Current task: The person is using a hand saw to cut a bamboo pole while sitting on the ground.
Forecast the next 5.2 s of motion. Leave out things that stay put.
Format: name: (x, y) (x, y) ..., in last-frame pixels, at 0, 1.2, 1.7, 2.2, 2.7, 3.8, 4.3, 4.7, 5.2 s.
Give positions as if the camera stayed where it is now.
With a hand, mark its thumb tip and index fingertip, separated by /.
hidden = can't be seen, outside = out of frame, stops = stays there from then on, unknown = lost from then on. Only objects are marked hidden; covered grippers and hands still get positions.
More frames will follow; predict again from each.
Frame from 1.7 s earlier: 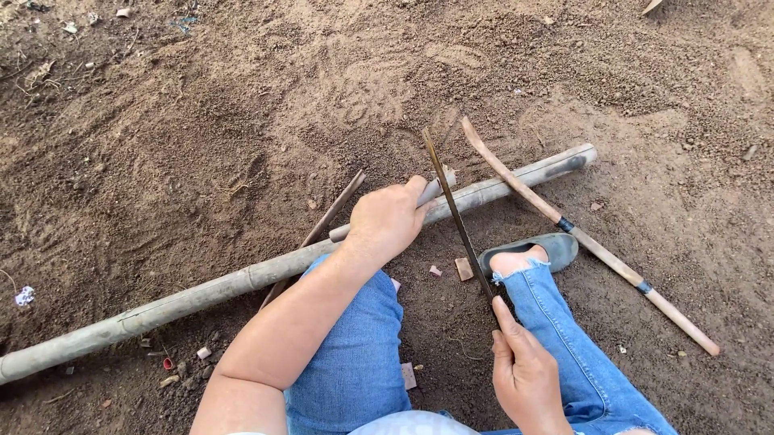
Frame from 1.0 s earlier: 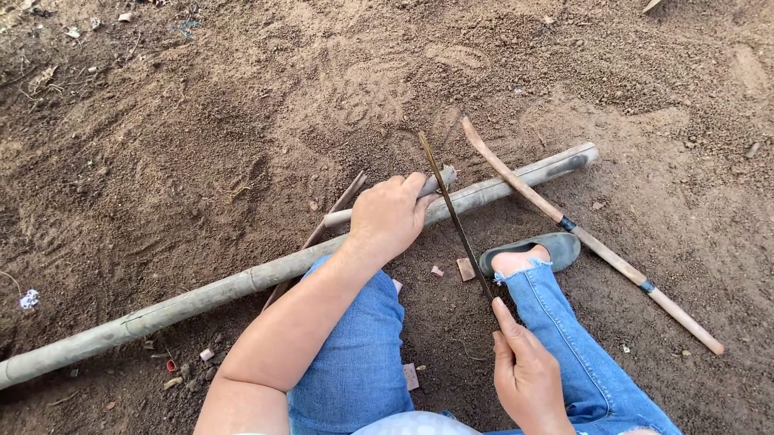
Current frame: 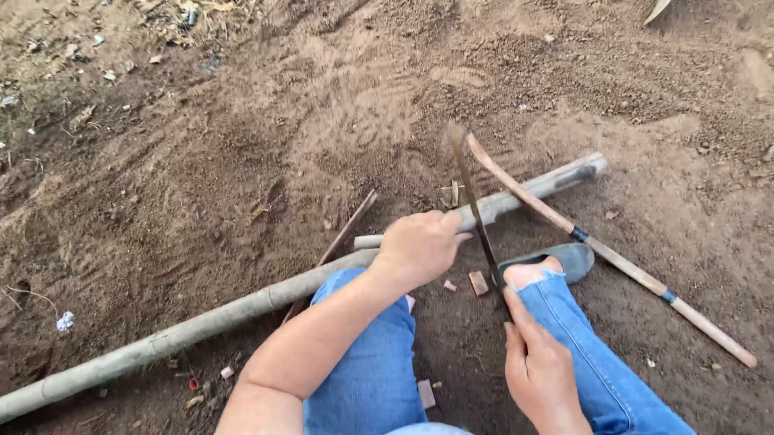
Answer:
hand saw with black handle: (484, 239) (472, 244) (473, 240) (474, 244) (474, 244) (485, 237) (478, 236) (482, 239) (480, 258)
left hand: (463, 234)/(450, 227) (452, 229)/(438, 228) (455, 233)/(442, 230) (456, 237)/(442, 234) (456, 239)/(445, 233) (473, 231)/(462, 235) (464, 227)/(454, 233) (465, 218)/(450, 229) (450, 217)/(433, 226)
right hand: (512, 335)/(508, 294) (484, 338)/(504, 288) (478, 340)/(499, 290) (476, 343)/(494, 293) (479, 344)/(492, 290) (498, 325)/(495, 293) (500, 327)/(496, 296) (509, 329)/(504, 299) (510, 342)/(501, 313)

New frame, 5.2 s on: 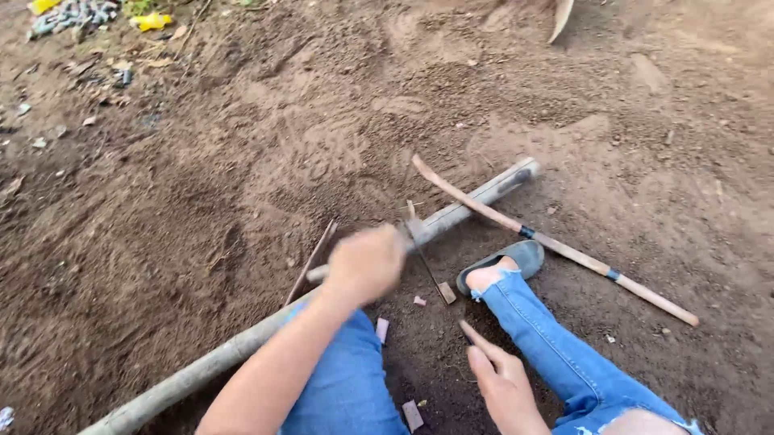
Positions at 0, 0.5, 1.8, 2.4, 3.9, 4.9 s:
hand saw with black handle: (433, 275) (433, 284) (440, 263) (403, 262) (408, 263) (421, 270)
short gray pipe piece: (365, 253) (364, 250) (377, 231) (343, 245) (315, 261) (330, 261)
left hand: (397, 241)/(383, 252) (396, 242)/(385, 246) (407, 232)/(400, 213) (372, 242)/(367, 230) (351, 241)/(332, 222) (363, 242)/(350, 239)
right hand: (472, 352)/(462, 325) (471, 357)/(459, 330) (481, 350)/(480, 313) (463, 335)/(453, 304) (487, 334)/(474, 306) (491, 338)/(474, 318)

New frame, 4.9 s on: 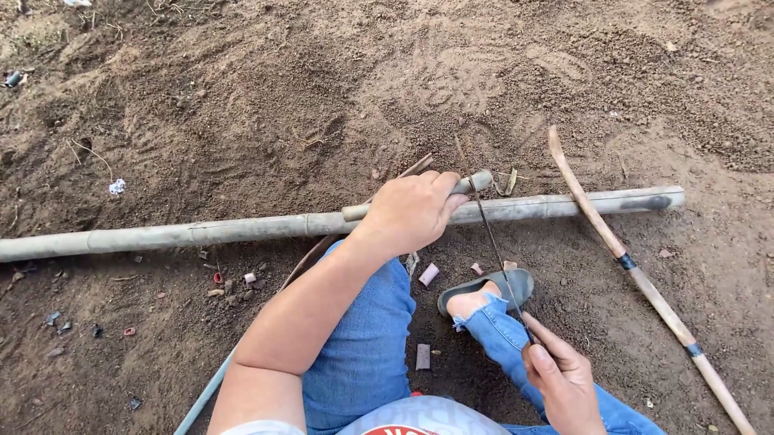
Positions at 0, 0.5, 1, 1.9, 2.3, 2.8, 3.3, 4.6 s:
hand saw with black handle: (496, 248) (494, 250) (497, 261) (499, 249) (500, 252) (473, 236) (471, 243) (495, 247)
short gray pipe piece: (418, 197) (417, 199) (430, 222) (447, 235) (439, 223) (412, 212) (404, 207) (436, 224)
left hand: (461, 195)/(449, 185) (462, 199)/(440, 191) (465, 227)/(499, 212) (487, 248)/(467, 236) (488, 237)/(466, 226) (457, 211)/(440, 206) (455, 207)/(428, 205) (474, 232)/(455, 223)
right hand: (535, 348)/(526, 319) (535, 351)/(524, 322) (528, 341)/(515, 315) (519, 320)/(507, 298) (524, 322)/(513, 300) (503, 329)/(494, 302) (504, 322)/(492, 297) (515, 322)/(508, 288)

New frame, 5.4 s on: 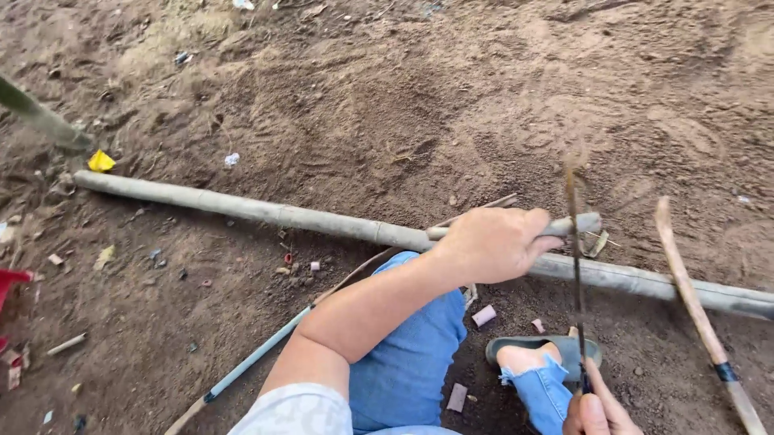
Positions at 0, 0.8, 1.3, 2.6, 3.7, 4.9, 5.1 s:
hand saw with black handle: (578, 290) (562, 276) (560, 295) (596, 273) (722, 416) (598, 294) (594, 299)
short gray pipe piece: (514, 228) (515, 277) (510, 230) (498, 234) (520, 228) (555, 239) (540, 232)
left hand: (554, 238)/(531, 230) (555, 304)/(530, 288) (550, 241)/(537, 227) (524, 235)/(534, 220) (562, 240)/(565, 221) (585, 252)/(575, 237) (584, 241)/(586, 220)
right hand: (589, 402)/(585, 365) (567, 375)/(559, 345) (575, 385)/(569, 348) (584, 397)/(580, 363) outside (580, 421)/(582, 385) (584, 408)/(587, 372)

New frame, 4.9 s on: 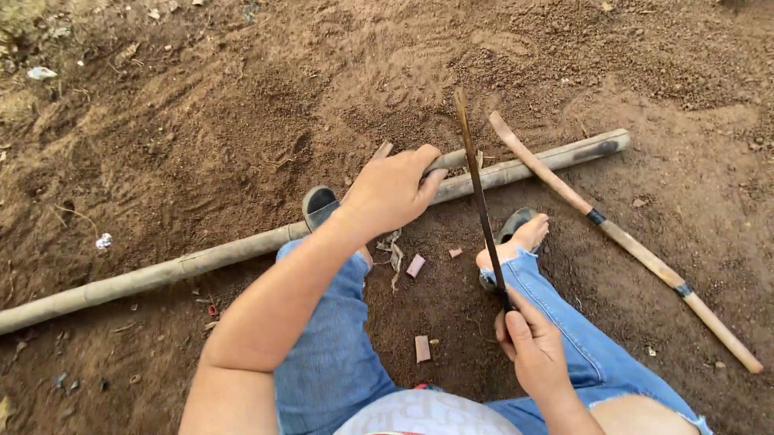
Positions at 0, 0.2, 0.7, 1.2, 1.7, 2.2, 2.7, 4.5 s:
hand saw with black handle: (481, 205) (480, 211) (467, 210) (468, 202) (466, 199) (468, 200) (477, 197) (567, 261)
short gray pipe piece: (414, 175) (399, 175) (398, 176) (396, 176) (393, 170) (396, 173) (404, 183) (474, 170)
left hand: (439, 174)/(429, 165) (435, 166)/(430, 147) (435, 165)/(421, 163) (432, 162)/(424, 162) (429, 160)/(419, 149) (433, 165)/(421, 152) (445, 169)/(437, 163) (519, 167)/(509, 158)
right hand: (510, 317)/(501, 287) (507, 305)/(499, 274) (504, 307)/(496, 274) (505, 297)/(497, 272) (507, 303)/(498, 278) (511, 302)/(502, 275) (511, 293)/(501, 268) (569, 280)/(555, 249)

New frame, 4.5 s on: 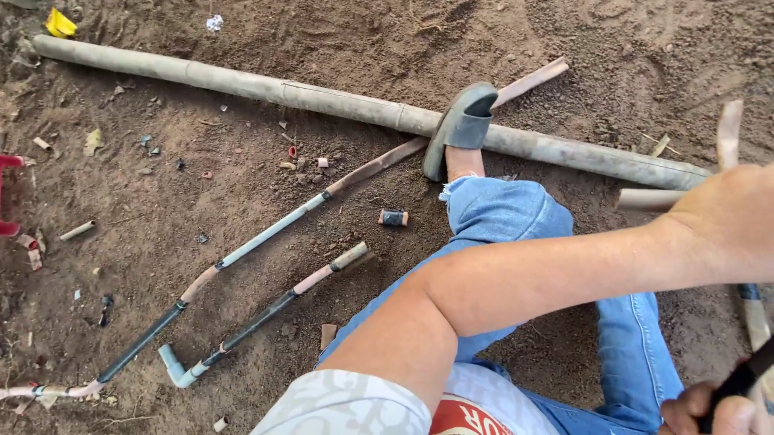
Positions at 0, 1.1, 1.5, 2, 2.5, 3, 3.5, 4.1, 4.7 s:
hand saw with black handle: (747, 375) (697, 233) (702, 235) (688, 237) (651, 241) (654, 288) (653, 249) outside outside
short gray pipe piece: (714, 203) (650, 203) (655, 207) (643, 200) (628, 172) (631, 229) (605, 192) (594, 201) (591, 192)
left hand: outside (709, 229)/(721, 201) (709, 230)/(729, 196) (708, 225)/(723, 200) (684, 202)/(698, 182) (681, 241)/(688, 228) (662, 214)/(667, 190) (648, 222)/(648, 197) (642, 216)/(629, 199)
right hand: (732, 395)/(738, 350) (657, 376)/(664, 338) (660, 375)/(664, 334) (646, 372)/(649, 337) (634, 365)/(628, 328) (637, 368)/(634, 332) (632, 368)/(630, 329) (713, 425)/(717, 387) outside/(753, 407)

